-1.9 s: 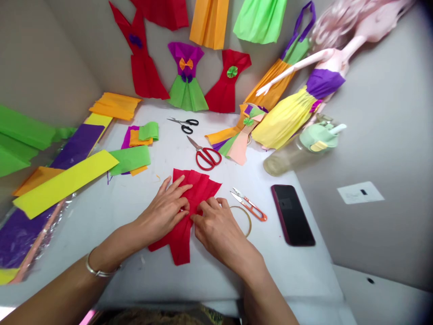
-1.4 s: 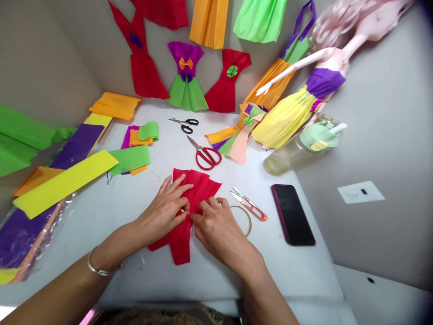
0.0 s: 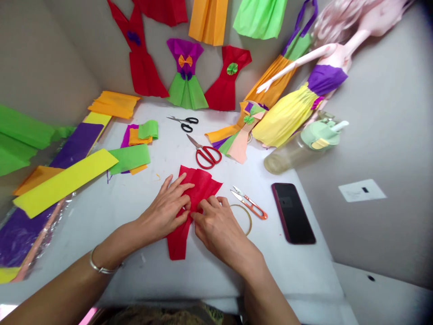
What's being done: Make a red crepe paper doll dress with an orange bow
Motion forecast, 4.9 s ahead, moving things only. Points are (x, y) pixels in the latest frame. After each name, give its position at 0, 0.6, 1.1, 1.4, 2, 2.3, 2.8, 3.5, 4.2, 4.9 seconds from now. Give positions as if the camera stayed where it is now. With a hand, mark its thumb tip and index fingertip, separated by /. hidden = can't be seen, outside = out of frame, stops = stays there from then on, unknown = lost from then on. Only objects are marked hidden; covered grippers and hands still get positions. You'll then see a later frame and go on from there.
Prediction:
red crepe paper doll dress: (192, 206) (193, 205) (190, 206) (187, 207) (185, 208) stops
left hand: (185, 208)/(187, 212) (186, 209)/(187, 210) (184, 206)/(184, 210) (180, 201)/(178, 204) (155, 178)/(154, 177) (165, 192)/(164, 192) (174, 201)/(171, 204) (176, 203)/(173, 206) (176, 209)/(170, 212) (178, 209)/(175, 210)
right hand: (198, 219)/(194, 220) (198, 219)/(194, 219) (198, 220)/(195, 222) (198, 220)/(198, 224) (197, 219)/(198, 225) (195, 219)/(197, 224) (195, 218)/(198, 223) (193, 217)/(197, 221) (187, 216)/(183, 212) (192, 216)/(188, 210)

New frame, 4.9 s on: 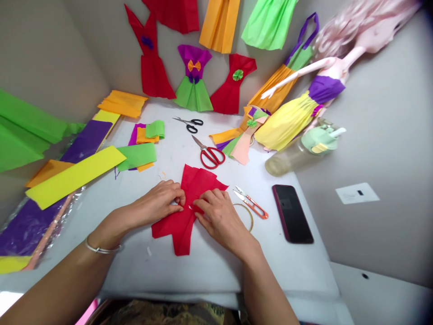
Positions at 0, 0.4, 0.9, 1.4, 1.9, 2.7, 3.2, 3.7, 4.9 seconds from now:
red crepe paper doll dress: (187, 205) (189, 204) (189, 204) (189, 204) (188, 204) (188, 209) (189, 207) (183, 208) (182, 173)
left hand: (184, 206)/(181, 207) (187, 206)/(183, 206) (186, 207)/(182, 206) (186, 203)/(181, 204) (185, 201)/(179, 202) (183, 187)/(185, 186) (179, 210)/(186, 188) (169, 195)/(174, 197) (182, 151)/(189, 146)
right hand: (197, 212)/(193, 207) (196, 211)/(197, 211) (195, 206)/(196, 207) (191, 205)/(196, 208) (191, 203)/(196, 208) (211, 195)/(210, 199) (197, 227)/(199, 205) (195, 218)/(195, 221) (204, 160)/(210, 161)

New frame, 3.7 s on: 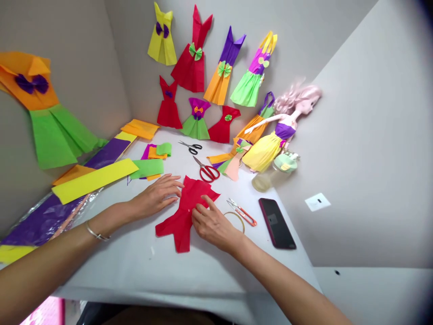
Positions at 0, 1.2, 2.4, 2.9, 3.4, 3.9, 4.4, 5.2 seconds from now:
red crepe paper doll dress: (187, 209) (196, 172) (194, 155) stops
left hand: (176, 197)/(180, 200) (199, 156)/(201, 155) (193, 146)/(192, 151) stops
right hand: (198, 217)/(196, 222) (211, 163)/(214, 166) (197, 146)/(194, 148) (200, 145)/(198, 149) (205, 144)/(205, 154) (205, 146)/(207, 158) (202, 147)/(206, 160) (203, 146)/(204, 157)

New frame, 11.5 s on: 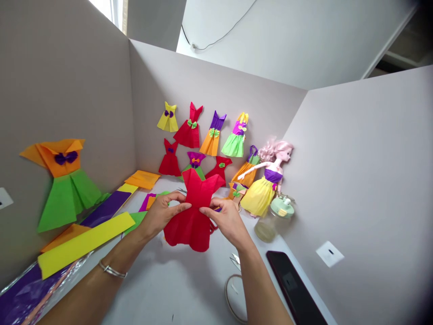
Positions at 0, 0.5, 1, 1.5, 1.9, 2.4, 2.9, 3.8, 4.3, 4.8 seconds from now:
red crepe paper doll dress: (194, 211) (194, 211) (194, 213) (195, 211) (194, 214) (195, 218) (193, 223) (194, 218) (194, 219) (193, 222)
left hand: (191, 204)/(186, 208) (192, 205)/(186, 209) (193, 205)/(187, 210) (194, 207)/(186, 211) (193, 207)/(185, 212) (195, 211)/(191, 214) (196, 213)/(188, 216) stops
right hand: (202, 207)/(208, 217) (200, 207)/(201, 214) (197, 209)/(201, 214) (198, 208)/(201, 213) (197, 209)/(199, 214) (214, 194)/(210, 194) (216, 192)/(212, 194) (207, 197)/(205, 200) (211, 195)/(207, 195) (218, 191)/(214, 193)

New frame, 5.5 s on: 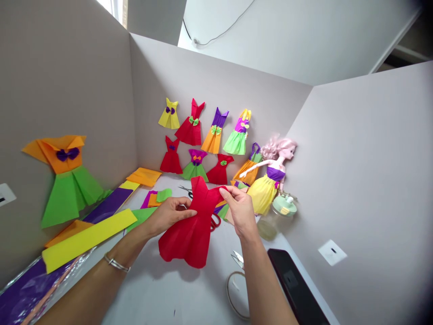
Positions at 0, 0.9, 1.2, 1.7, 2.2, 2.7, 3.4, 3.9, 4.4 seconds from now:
red crepe paper doll dress: (195, 221) (193, 205) (199, 202) (197, 203) (196, 211) (198, 237) (207, 229) stops
left hand: (198, 211)/(189, 215) (192, 203)/(185, 205) (191, 201)/(188, 200) (190, 198)/(192, 193) (192, 203)/(190, 206) (190, 239)/(195, 240) (180, 237)/(181, 241) (178, 235)/(178, 239) (178, 234)/(178, 235)
right hand: (221, 189)/(217, 190) (200, 201)/(201, 208) (206, 197)/(208, 203) (205, 196)/(207, 204) (204, 203)/(206, 210) (210, 225)/(207, 227) (219, 222)/(218, 221) (222, 223)/(221, 221) (220, 225)/(218, 224)

